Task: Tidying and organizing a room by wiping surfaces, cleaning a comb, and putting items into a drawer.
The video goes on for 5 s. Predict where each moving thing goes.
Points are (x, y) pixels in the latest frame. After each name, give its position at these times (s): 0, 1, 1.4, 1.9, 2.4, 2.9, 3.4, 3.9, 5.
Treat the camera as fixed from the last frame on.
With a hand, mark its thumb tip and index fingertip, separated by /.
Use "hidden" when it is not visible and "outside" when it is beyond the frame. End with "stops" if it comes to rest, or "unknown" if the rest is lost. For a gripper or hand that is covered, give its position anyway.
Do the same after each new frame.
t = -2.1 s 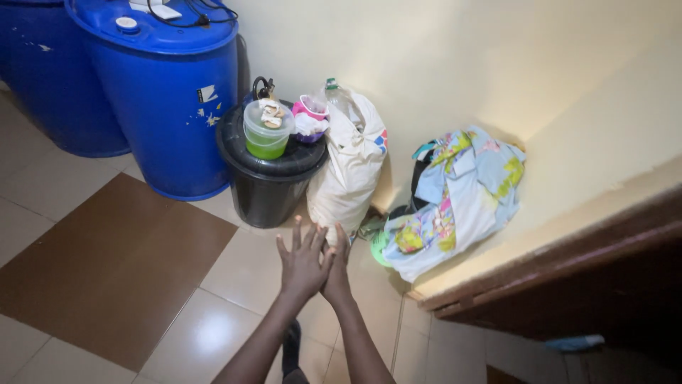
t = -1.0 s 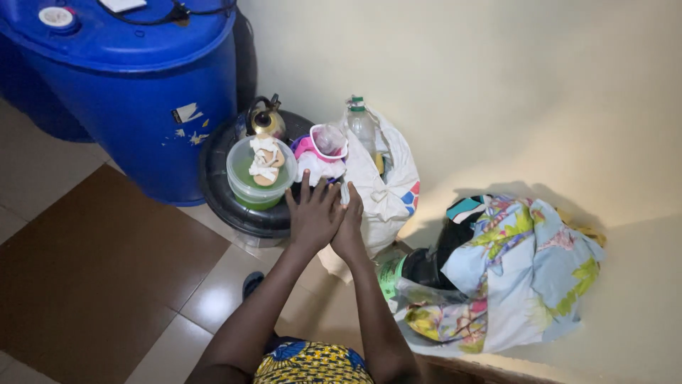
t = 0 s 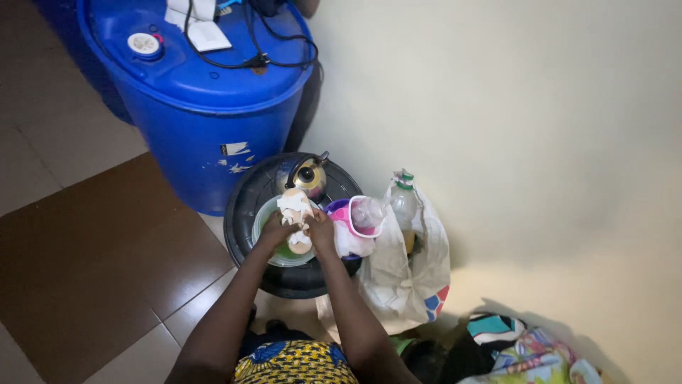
pair of small white and tan sandals: (296, 217) (215, 279) (167, 361) outside outside outside hidden hidden hidden
left hand: (298, 223)/(282, 210) (163, 284)/(196, 246) outside/(128, 341) outside outside unknown
right hand: (305, 214)/(305, 208) (248, 274)/(243, 266) (192, 341)/(185, 339) outside outside outside unknown

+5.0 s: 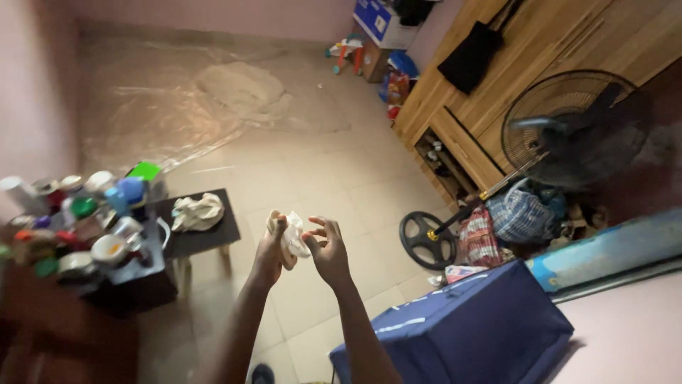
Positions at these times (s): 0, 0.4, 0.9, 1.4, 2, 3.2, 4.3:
pair of small white and tan sandals: (291, 237) (308, 190) (348, 125) (378, 120) (433, 110) (469, 119) (455, 133)
left hand: (276, 218)/(290, 221) (290, 175)/(315, 183) (328, 102)/(339, 110) (379, 115)/(379, 114) (429, 106)/(428, 107) (466, 107)/(468, 110) (455, 125)/(452, 128)
right hand: (303, 234)/(310, 219) (319, 184)/(315, 178) (350, 119)/(362, 114) (382, 112)/(392, 104) (436, 101)/(441, 101) (472, 119)/(473, 117) (458, 146)/(466, 143)

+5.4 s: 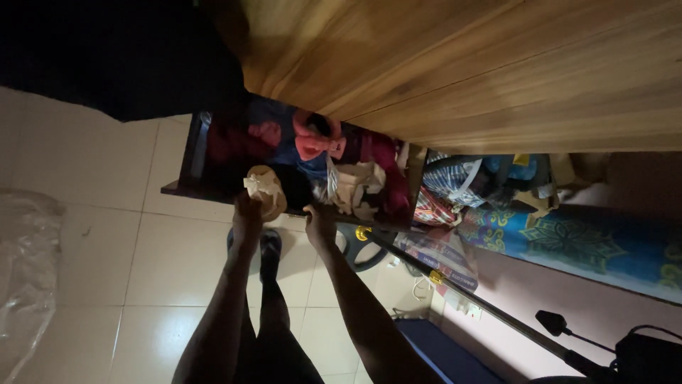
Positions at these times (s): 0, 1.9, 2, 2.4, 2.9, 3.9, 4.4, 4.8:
pair of small white and tan sandals: (264, 191) (373, 213) (357, 213) (357, 213) (357, 213) hidden hidden hidden
wooden wardrobe drawer: (293, 206) (288, 221) (288, 221) (280, 215) (289, 168) (323, 150) stops
left hand: (259, 204)/(259, 195) (381, 217)/(383, 210) (360, 227)/(362, 222) (321, 224)/(324, 219) (330, 184)/(329, 180) (379, 236)/(382, 216) (510, 360)/(536, 332) outside
right hand: (307, 215)/(305, 208) (385, 215)/(388, 212) (367, 229)/(374, 227) (340, 219)/(350, 216) (354, 180)/(359, 176) (372, 229)/(377, 213) (496, 332)/(532, 313) outside

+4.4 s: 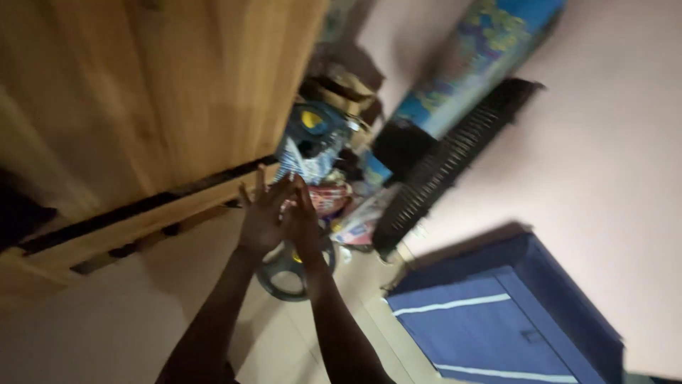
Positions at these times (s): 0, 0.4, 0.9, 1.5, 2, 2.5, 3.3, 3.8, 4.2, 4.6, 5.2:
left hand: (293, 206)/(295, 181) (430, 288)/(440, 252) outside outside outside outside outside outside outside outside outside
right hand: (287, 202)/(298, 177) (411, 276)/(436, 238) outside outside outside outside outside outside outside outside outside

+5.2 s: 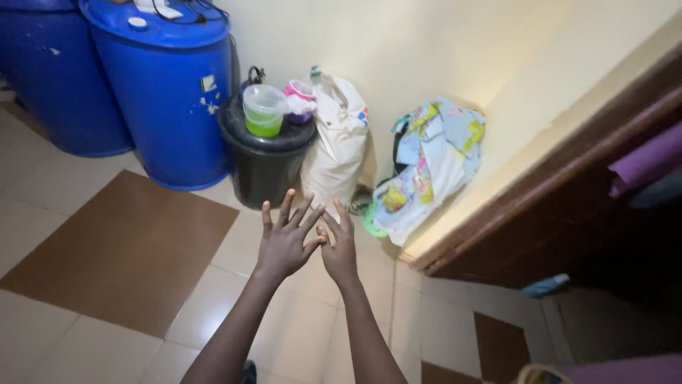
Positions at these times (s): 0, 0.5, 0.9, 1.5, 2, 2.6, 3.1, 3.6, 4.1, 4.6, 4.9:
clear plastic bucket of green liquid: (264, 111) (264, 111) (264, 111) (264, 111) (267, 117) (264, 109) (264, 97) (308, 105) (352, 165) (357, 210) (358, 225)
left hand: (325, 237)/(322, 204) (296, 158)/(292, 131) (307, 109)/(302, 88) (273, 104)/(264, 99) (252, 117)/(246, 121) (252, 103)/(247, 106) (274, 94)/(278, 102) (328, 96)/(322, 112) (365, 173)/(361, 180) (364, 217)/(363, 219) (364, 225)/(364, 229)
right hand: (320, 229)/(321, 211) (292, 153)/(292, 139) (305, 109)/(304, 96) (279, 111)/(284, 96) (274, 110)/(291, 107) (274, 118)/(286, 105) (273, 84)/(274, 86) (317, 109)/(314, 113) (354, 160)/(354, 159) (362, 206)/(361, 210) (360, 225)/(356, 227)

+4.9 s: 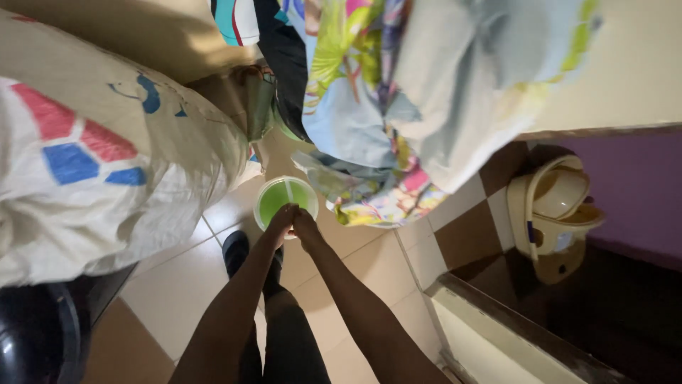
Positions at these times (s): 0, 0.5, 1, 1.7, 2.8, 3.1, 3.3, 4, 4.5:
clear plastic bucket of green liquid: (286, 206) (290, 183) (276, 181) (276, 181) (276, 181) (276, 181) hidden hidden hidden
left hand: (297, 204)/(301, 208) (304, 183)/(308, 187) (295, 172)/(302, 167) (136, 245)/(98, 164) outside outside outside unknown
right hand: (292, 209)/(286, 208) (297, 192)/(295, 189) (296, 176)/(288, 172) (104, 263)/(95, 171) outside outside outside unknown

